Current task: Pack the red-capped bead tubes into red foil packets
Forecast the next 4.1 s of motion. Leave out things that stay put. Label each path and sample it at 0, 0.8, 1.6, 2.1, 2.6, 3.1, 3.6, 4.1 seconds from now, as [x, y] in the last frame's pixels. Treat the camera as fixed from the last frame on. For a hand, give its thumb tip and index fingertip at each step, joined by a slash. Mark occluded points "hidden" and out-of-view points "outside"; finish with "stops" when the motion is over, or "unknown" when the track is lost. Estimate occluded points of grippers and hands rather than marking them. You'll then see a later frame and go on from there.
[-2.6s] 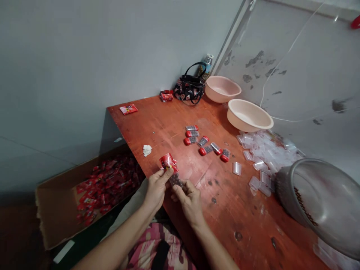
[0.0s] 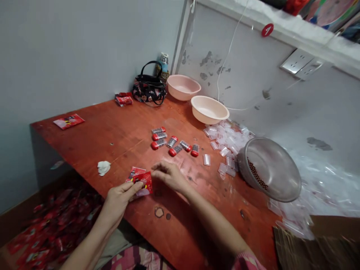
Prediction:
red foil packet: [142, 184] [135, 177] [137, 180] [140, 177] [135, 176] [137, 178] [135, 176] [132, 181]
red-capped bead tube: [186, 146] [165, 183] [151, 193] [151, 192] [149, 190] [148, 194] [145, 193] [143, 197]
left hand: [142, 185]/[141, 184] [134, 176]/[133, 175] [144, 184]/[146, 183] [147, 186]/[150, 187] [144, 182]/[150, 184] [147, 187]/[145, 195] [140, 182]/[146, 187] [144, 186]/[149, 188]
right hand: [158, 169]/[155, 166] [168, 186]/[167, 189] [149, 200]/[149, 199] [149, 195]/[149, 198] [147, 193]/[146, 195] [147, 193]/[146, 198] [148, 195]/[150, 184] [146, 201]/[149, 189]

